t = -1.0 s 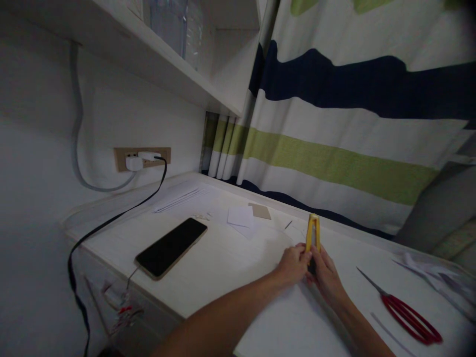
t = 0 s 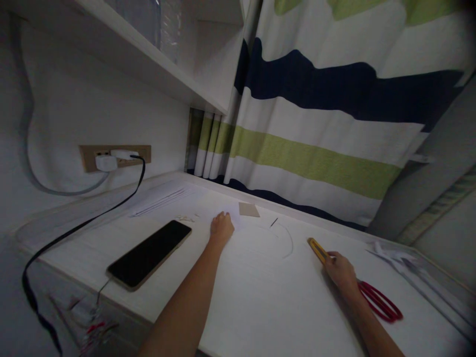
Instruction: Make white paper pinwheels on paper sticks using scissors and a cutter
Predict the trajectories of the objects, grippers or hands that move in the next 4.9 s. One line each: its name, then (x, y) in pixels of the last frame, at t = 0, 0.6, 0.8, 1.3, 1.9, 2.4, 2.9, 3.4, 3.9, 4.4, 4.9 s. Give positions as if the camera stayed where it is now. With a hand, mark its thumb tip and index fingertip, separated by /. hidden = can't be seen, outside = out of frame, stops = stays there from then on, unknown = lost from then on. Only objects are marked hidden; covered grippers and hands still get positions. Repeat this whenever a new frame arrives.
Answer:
yellow utility knife: (322, 255) (331, 254) (333, 254) (391, 269) stops
white paper square: (227, 214) (228, 214) (229, 211) (262, 218) (303, 246) (302, 255) (313, 275) (315, 281) (327, 273) (336, 260) (312, 250)
left hand: (233, 222)/(230, 216) (232, 222)/(227, 215) (227, 219)/(228, 217) (265, 215)/(263, 215) (295, 237)/(292, 227) (312, 252)/(309, 244) (322, 265)/(322, 273) (326, 268)/(323, 278) (333, 275)/(321, 253) (323, 262)/(319, 246) (321, 256)/(320, 262)
right hand: (328, 258)/(326, 255) (327, 253)/(325, 247) (326, 253)/(323, 246) (301, 252)/(297, 238) (325, 248)/(319, 247) (315, 256)/(307, 253) (326, 250)/(319, 248) (326, 249)/(320, 252) (339, 244)/(335, 255) (346, 244)/(344, 253) (325, 246)/(318, 262)

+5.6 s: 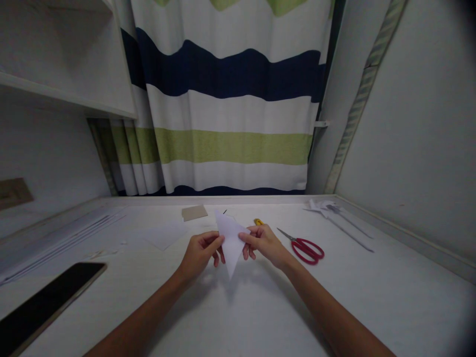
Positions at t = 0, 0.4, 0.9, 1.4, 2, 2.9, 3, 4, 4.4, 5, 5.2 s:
white paper square: (231, 241) (230, 242) (232, 245) (234, 239) (234, 232) (230, 244) (230, 247) (232, 252) stops
left hand: (227, 238)/(231, 239) (223, 237)/(226, 230) (224, 237)/(227, 227) (226, 233)/(228, 237) (227, 239)/(225, 239) (218, 227)/(234, 243) (227, 235)/(235, 246) (227, 248)/(234, 249) (224, 241)/(224, 232) (224, 240)/(227, 239) (224, 240)/(227, 239)
right hand: (240, 235)/(240, 247) (241, 237)/(230, 229) (241, 239)/(234, 234) (246, 235)/(239, 233) (245, 234)/(242, 235) (244, 243)/(228, 232) (243, 245)/(227, 232) (239, 251)/(236, 251) (241, 246)/(240, 249) stops

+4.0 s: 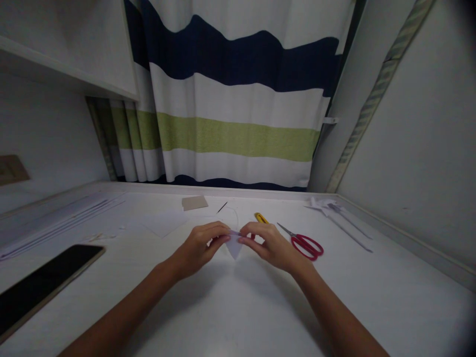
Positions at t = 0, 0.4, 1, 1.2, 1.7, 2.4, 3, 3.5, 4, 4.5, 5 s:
left hand: (230, 239)/(237, 240) (228, 231)/(228, 223) (227, 230)/(230, 230) (227, 231)/(230, 230) (225, 230)/(228, 235) (222, 225)/(225, 227) (223, 228)/(224, 235) (221, 226)/(223, 229) (220, 226)/(222, 230) stops
right hand: (242, 243)/(238, 242) (244, 238)/(242, 241) (244, 235)/(245, 240) (244, 236)/(245, 241) (245, 239)/(246, 236) (241, 231)/(241, 224) (240, 241)/(242, 236) (240, 230)/(238, 230) (243, 228)/(243, 232) (236, 233)/(231, 237) (231, 249)/(227, 249)

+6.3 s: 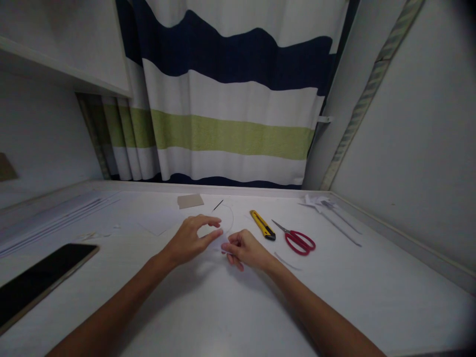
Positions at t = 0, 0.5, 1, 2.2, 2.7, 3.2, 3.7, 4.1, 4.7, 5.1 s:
white paper square: (219, 242) (213, 246) (215, 246) (223, 236) (227, 253) (228, 242) (259, 214) (232, 235) (233, 237) (227, 234)
left hand: (219, 231)/(220, 229) (219, 231)/(210, 245) (205, 212)/(205, 226) (208, 210)/(218, 227) (234, 245)/(220, 269) (225, 239)/(218, 262) (219, 232)/(215, 252) (227, 242)/(234, 222) (225, 239)/(231, 236) (220, 234)/(225, 236)
right hand: (222, 246)/(229, 258) (220, 244)/(225, 257) (227, 244)/(232, 258) (238, 233)/(240, 246) (226, 234)/(230, 246) (258, 206)/(256, 219) (255, 209)/(251, 225) (236, 221)/(229, 237) (236, 222)/(225, 235) (222, 245)/(224, 223)

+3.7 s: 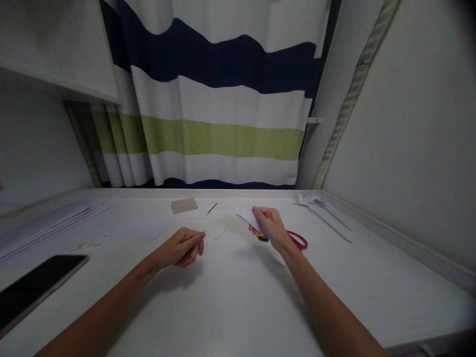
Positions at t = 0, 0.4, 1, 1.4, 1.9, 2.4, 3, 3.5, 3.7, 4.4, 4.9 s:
white paper square: (248, 217) (222, 239) (223, 241) (217, 238) (218, 235) (218, 240) (221, 238) (204, 220) (199, 218) (174, 211) (183, 218)
red-handled scissors: (292, 238) (292, 238) (292, 238) (292, 238) (292, 238) (292, 238) (292, 238) (284, 237) (275, 239) (206, 256) (202, 265)
left hand: (209, 236)/(205, 257) (217, 247)/(224, 226) (215, 244)/(222, 240) (210, 239)/(215, 240) (204, 225)/(205, 225) (203, 231)/(197, 229) (217, 248)/(220, 224) (203, 233)/(202, 213) (198, 231)/(195, 210) (170, 224)/(174, 202) (176, 230)/(184, 209)
right hand: (244, 212)/(241, 228) (226, 225)/(219, 241) (227, 226)/(216, 239) (212, 250)/(215, 227) (223, 241)/(223, 223) (225, 230)/(220, 231) (235, 218)/(230, 224) (288, 240)/(288, 237) unknown

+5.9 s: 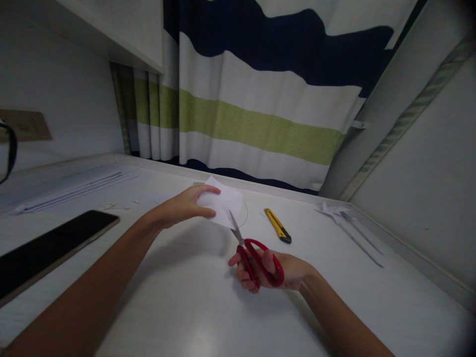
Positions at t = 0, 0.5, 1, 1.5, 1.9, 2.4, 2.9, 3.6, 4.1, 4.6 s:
right hand: (267, 254)/(238, 268) (266, 256)/(238, 266) (268, 255)/(239, 266) (259, 248)/(238, 267) (251, 241)/(239, 266) (247, 243)/(240, 269) (246, 243)/(240, 267) (246, 242)/(243, 265) (246, 243)/(245, 265) (249, 246)/(250, 269)

